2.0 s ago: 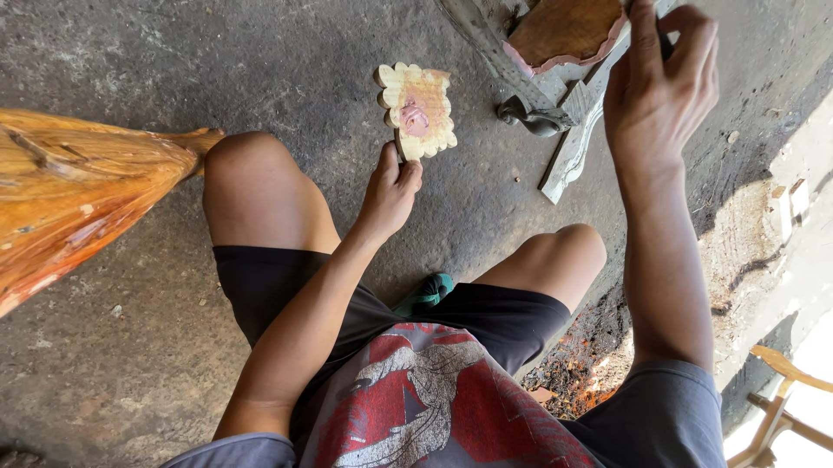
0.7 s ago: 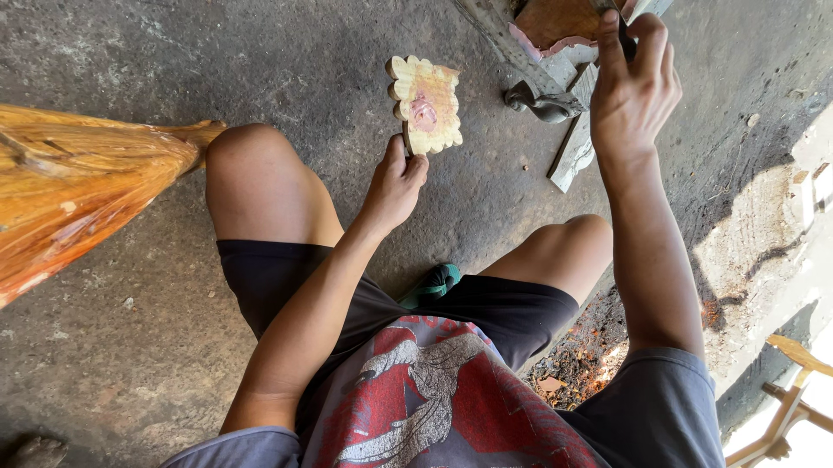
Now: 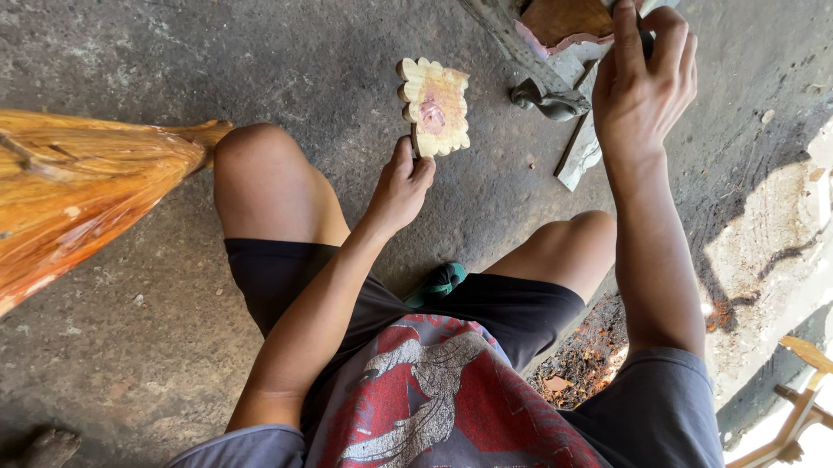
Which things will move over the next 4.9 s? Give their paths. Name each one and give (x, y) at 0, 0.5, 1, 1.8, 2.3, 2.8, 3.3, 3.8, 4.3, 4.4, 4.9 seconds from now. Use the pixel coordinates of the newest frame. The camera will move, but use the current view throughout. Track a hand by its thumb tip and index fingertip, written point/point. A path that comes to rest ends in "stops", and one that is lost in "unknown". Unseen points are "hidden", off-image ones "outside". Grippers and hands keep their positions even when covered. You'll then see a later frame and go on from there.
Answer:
scalloped wooden palette with pink putty: (435, 107) (434, 103) (435, 106) (458, 98) (461, 97) (440, 111) stops
black-handled knife: (638, 20) (619, 27) (634, 21) (502, 145) (482, 153) (583, 47) (606, 40) (584, 31) (589, 26) (597, 23) (580, 31)
left hand: (432, 157)/(425, 149) (432, 155)/(430, 145) (432, 156)/(429, 145) (438, 162)/(446, 142) (445, 160)/(446, 133) (434, 162)/(423, 150) stops
right hand: (637, 50)/(629, 9) (632, 50)/(620, 31) (649, 49)/(635, 0) (521, 172)/(513, 153) (496, 172)/(491, 150) (601, 88)/(593, 58) (630, 67)/(613, 33) (606, 64)/(594, 21) (610, 42)/(599, 19) (619, 40)/(606, 11) (595, 65)/(589, 28)

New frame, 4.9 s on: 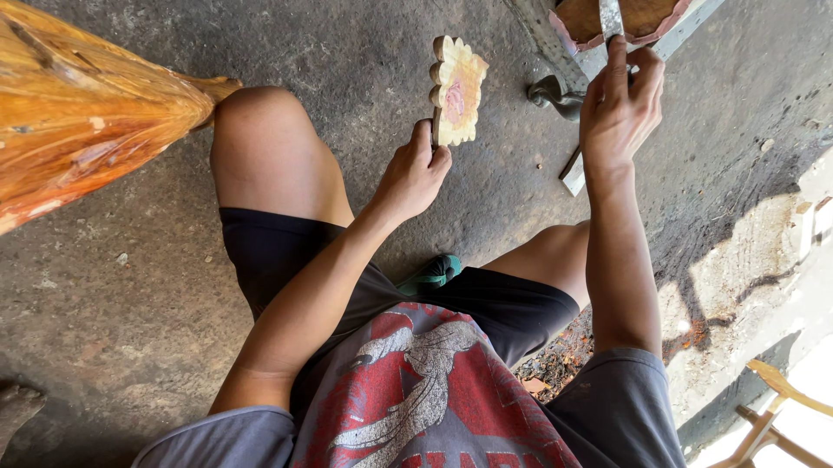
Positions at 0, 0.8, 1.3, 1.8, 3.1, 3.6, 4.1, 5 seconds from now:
scalloped wooden palette with pink putty: (457, 91) (457, 93) (458, 92) (459, 90) (457, 89) (456, 87) (455, 90) (473, 86)
black-handled knife: (613, 32) (620, 48) (600, 46) (612, 41) (592, 50) (600, 60) (597, 46) (508, 144)
left hand: (446, 148)/(436, 141) (445, 149)/(435, 141) (445, 149)/(436, 142) (449, 148)/(438, 138) (447, 148)/(437, 140) (446, 146)/(437, 139) (445, 146)/(435, 134) (451, 147)/(457, 128)
right hand: (622, 71)/(623, 30) (630, 67)/(625, 44) (621, 67)/(610, 39) (626, 55)/(620, 35) (612, 52)/(601, 42) (620, 55)/(609, 53) (617, 56)/(608, 46) (527, 166)/(520, 144)

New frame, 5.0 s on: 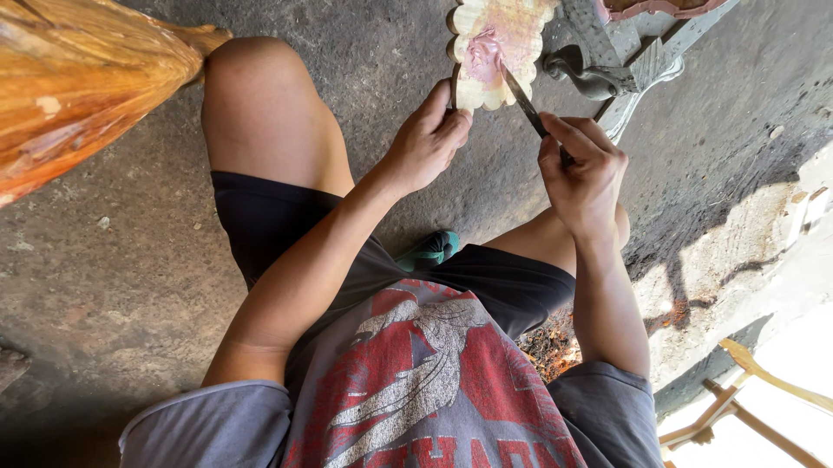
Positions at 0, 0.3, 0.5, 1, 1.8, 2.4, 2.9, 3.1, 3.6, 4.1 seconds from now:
scalloped wooden palette with pink putty: (498, 45) (471, 46) (472, 44) (472, 46) (468, 53) (495, 27) (536, 62) (558, 73) (532, 69) (509, 40)
black-handled knife: (532, 114) (611, 91) (635, 27) (652, 24) (628, 26) (676, 47) (571, 128) (579, 139) (632, 148) outside
left hand: (468, 114)/(476, 94) (457, 103)/(452, 99) (458, 98)/(454, 88) (460, 101)/(453, 95) (455, 104)/(451, 94) (466, 101)/(471, 86) (491, 129)/(500, 114) (511, 137)/(520, 120) (494, 122)/(494, 108) (477, 99)/(479, 89)
right hand: (550, 140)/(546, 115) (619, 102)/(607, 109) (658, 43)/(650, 34) (656, 22)/(655, 4) (646, 42)/(654, 40) (684, 98)/(679, 73) (576, 159)/(584, 133) (583, 172)/(591, 146) (627, 176)/(634, 164) outside

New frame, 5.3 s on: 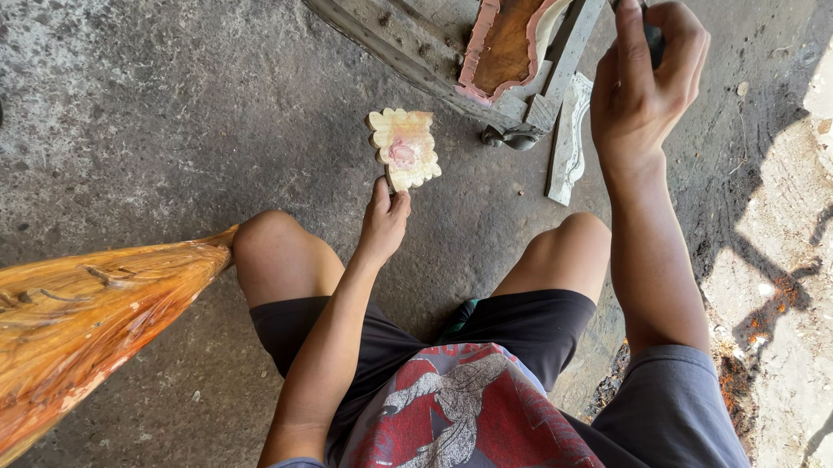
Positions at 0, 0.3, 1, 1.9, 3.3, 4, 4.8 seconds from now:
scalloped wooden palette with pink putty: (405, 148) (405, 150) (405, 149) (404, 150) (408, 141) (427, 147) (409, 149)
black-handled knife: (640, 18) (617, 15) (577, 25) (602, 33) (471, 169) (445, 186) (588, 48)
left hand: (404, 193)/(402, 190) (406, 193)/(403, 189) (405, 191)/(402, 185) (405, 193)/(400, 184) (403, 197)/(409, 187) (417, 206)/(423, 188) (410, 194)/(406, 188)
right hand: (642, 49)/outside (623, 53)/outside (606, 63)/(585, 29) (635, 67)/(606, 27) (485, 183)/(480, 167) (458, 196)/(450, 181) (617, 67)/(591, 45)

